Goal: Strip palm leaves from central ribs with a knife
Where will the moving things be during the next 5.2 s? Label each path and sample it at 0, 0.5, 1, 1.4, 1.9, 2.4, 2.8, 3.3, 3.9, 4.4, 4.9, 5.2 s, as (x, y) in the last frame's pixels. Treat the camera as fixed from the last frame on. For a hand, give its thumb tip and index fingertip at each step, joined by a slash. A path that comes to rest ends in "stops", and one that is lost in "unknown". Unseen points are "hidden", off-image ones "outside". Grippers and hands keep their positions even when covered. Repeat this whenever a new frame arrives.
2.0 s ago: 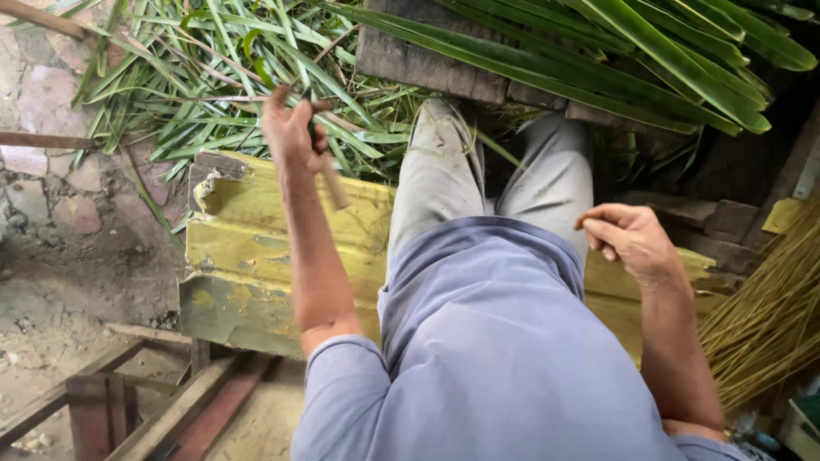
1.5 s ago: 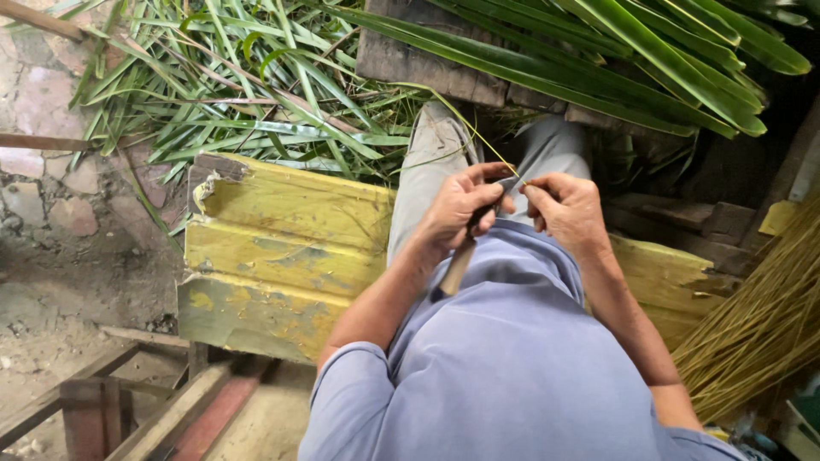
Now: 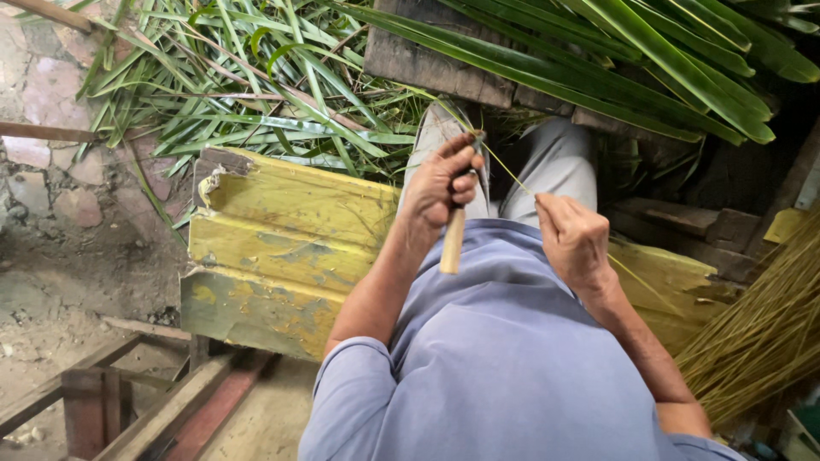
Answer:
knife with wooden handle: (460, 211) (471, 230) (466, 216) (450, 199) (431, 205) (429, 186) (459, 213) (357, 162) (428, 210) (445, 193) (460, 224) (471, 240)
thin yellow palm rib: (538, 200) (544, 192) (576, 226) (561, 219) (555, 212) (550, 210) (556, 214) (630, 216) (674, 149) (545, 174) (523, 195) (527, 193)
left hand: (473, 148)/(474, 134) (496, 167)/(498, 153) (482, 154)/(484, 141) (459, 135)/(460, 125) (449, 141)/(439, 128) (437, 128)/(437, 106) (473, 153)/(475, 135) (333, 106)/(337, 92) (435, 146)/(443, 129) (451, 137)/(455, 130) (486, 167)/(492, 154) (509, 189)/(516, 173)
right hand: (539, 205)/(536, 200) (540, 192)/(539, 189) (543, 204)/(541, 199) (551, 217)/(548, 212) (560, 213)/(553, 210) (545, 211)/(543, 207) (547, 213)/(542, 208) (651, 236)/(646, 226) outside (608, 223)/(596, 225) (528, 199)/(523, 191) (530, 195)/(525, 190)

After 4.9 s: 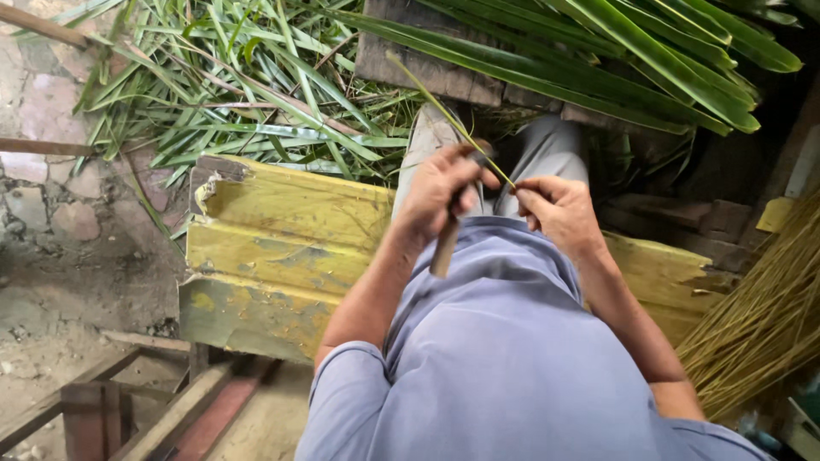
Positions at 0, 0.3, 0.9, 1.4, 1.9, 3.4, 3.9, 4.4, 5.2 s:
knife with wooden handle: (455, 220) (467, 236) (430, 192) (397, 176) (459, 231) (478, 237) (434, 184) (387, 159) (408, 185)
thin yellow palm rib: (516, 190) (520, 187) (531, 217) (541, 228) (535, 190) (543, 186) (546, 211) (566, 212) (622, 254)
left hand: (478, 163)/(484, 150) (501, 183)/(508, 168) (442, 137)/(442, 122) (376, 119)/(375, 111) (484, 173)/(488, 146) (516, 175)/(519, 153) (441, 119)/(438, 104) (383, 106)/(370, 99) (407, 122)/(403, 121)
right hand: (521, 193)/(516, 186) (523, 189)/(518, 185) (533, 219)/(529, 212) (544, 230)/(541, 223) (539, 191)/(534, 190) (545, 186)/(540, 183) (550, 216)/(546, 209) (571, 219)/(566, 212) (601, 242)/(592, 236)

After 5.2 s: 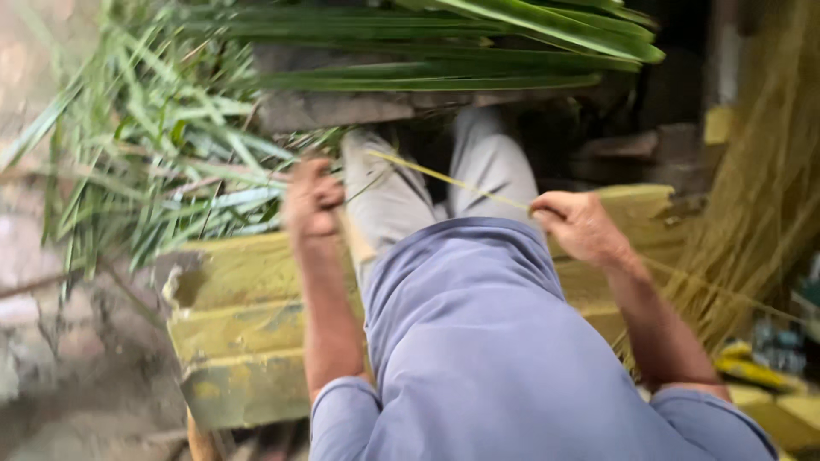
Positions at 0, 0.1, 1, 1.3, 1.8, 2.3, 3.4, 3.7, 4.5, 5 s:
knife with wooden handle: (346, 220) (324, 226) (346, 198) (344, 220) (251, 239) (282, 255) (413, 248) (415, 248) (414, 245) (410, 234)
thin yellow palm rib: (564, 220) (585, 225) (714, 316) hidden hidden hidden hidden hidden hidden hidden
long green palm leaf with central rib: (538, 19) (538, 19) hidden hidden (523, 28) outside (362, 129) (368, 128) (344, 131) (337, 125)
left hand: (324, 163)/(319, 164) (302, 170)/(303, 165) (345, 148)/(347, 140) (333, 166)/(325, 164) (249, 223)/(238, 210) (264, 213)/(263, 207) (416, 196)/(418, 180) (419, 194)/(422, 179) (421, 189)/(420, 180) (417, 185)/(406, 175)
right hand: (541, 215)/(531, 212) (588, 227)/(581, 219) (744, 311)/(733, 296) (726, 265)/(732, 263) (538, 45)/(538, 39) (544, 3)/(536, 8) (429, 184)/(433, 204) (429, 184)/(434, 201) (431, 192)/(436, 207) (453, 194)/(448, 195)

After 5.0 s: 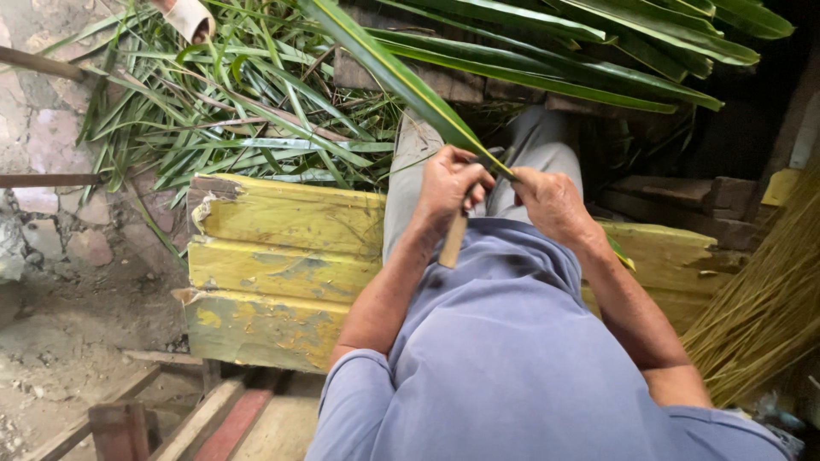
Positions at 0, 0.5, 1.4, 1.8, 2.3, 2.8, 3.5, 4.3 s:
knife with wooden handle: (461, 215) (407, 177) (418, 189) (365, 170) (347, 196) (441, 181) (425, 166) (458, 174)
long green palm leaf with central rib: (413, 90) (403, 105) (410, 128) (421, 148) (556, 67) (427, 111) (492, 112) (433, 107)
left hand: (482, 168)/(473, 155) (408, 132)/(397, 126) (413, 143)/(403, 140) (349, 138)/(343, 140) (331, 167)/(329, 166) (439, 131)/(437, 132) (421, 120)/(416, 125) (451, 115)/(454, 128)
right hand: (515, 186)/(509, 186) (562, 227)/(552, 228) (464, 165)/(461, 158) (500, 175)/(503, 180) (571, 125)/(563, 128) (485, 162)/(501, 171) (537, 171)/(539, 177) (505, 185)/(501, 180)

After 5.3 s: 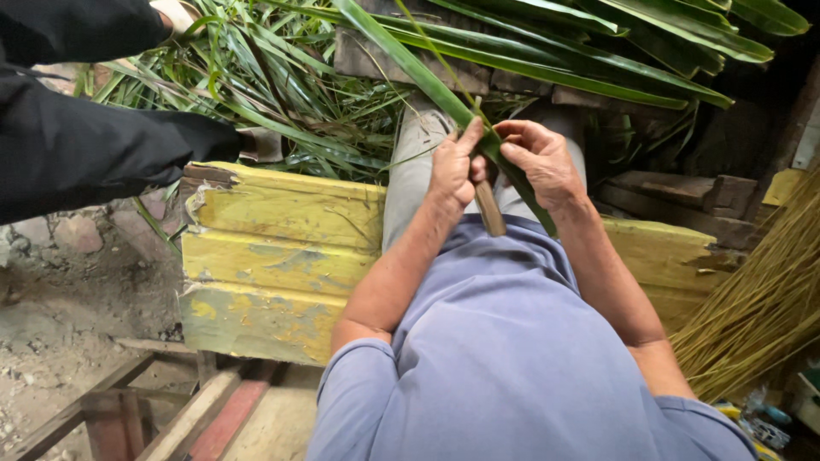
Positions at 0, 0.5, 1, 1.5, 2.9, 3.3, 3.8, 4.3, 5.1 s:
knife with wooden handle: (483, 179) (481, 182) (444, 183) (328, 176) (477, 212) (477, 209) (481, 202) (427, 125) (481, 216)
long green palm leaf with central rib: (455, 108) (448, 114) (617, 64) (614, 61) (490, 99) (485, 107) (499, 106) (487, 120) (495, 97)
left hand: (479, 119)/(481, 131) (481, 124)/(476, 133) (440, 129)/(438, 134) (306, 105)/(309, 112) (516, 165)/(525, 151) (518, 169)/(528, 155) (525, 164)/(533, 150) (445, 64)/(451, 58) (516, 166)/(518, 152)
right hand: (500, 148)/(498, 128) (488, 153)/(491, 146) (603, 65)/(602, 75) (611, 130)/(608, 123) (526, 169)/(521, 172) (529, 175)/(527, 179) (538, 173)/(533, 178) (565, 227)/(558, 233) (534, 174)/(528, 173)

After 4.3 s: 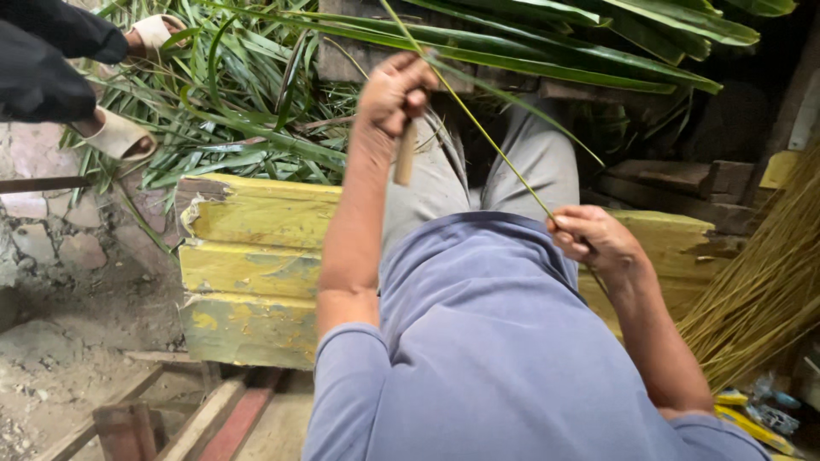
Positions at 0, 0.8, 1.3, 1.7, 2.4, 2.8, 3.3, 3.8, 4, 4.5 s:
knife with wooden handle: (411, 125) (470, 214) (468, 217) (449, 184) (390, 136) (474, 223) (443, 182) (413, 157) (453, 188) (402, 177)
long green palm leaf with central rib: (471, 118) (478, 94) (461, 92) (452, 95) (452, 107) (457, 87) (449, 91) (448, 112) (463, 105) (446, 98)
left hand: (426, 63)/(431, 56) (502, 163)/(504, 148) (499, 163)/(506, 146) (469, 125)/(473, 110) (397, 77)/(397, 76) (508, 170)/(513, 153) (462, 121)/(463, 105) (418, 95)/(416, 85) (463, 121)/(460, 111) (430, 120)/(431, 107)
right hand: (555, 221)/(549, 228) (522, 169)/(516, 169) (518, 179)/(512, 178) (534, 201)/(526, 198) (586, 226)/(572, 233) (527, 177)/(521, 174) (544, 207)/(537, 201) (582, 250)/(572, 250) (546, 214)/(541, 200) (523, 185)/(521, 175)

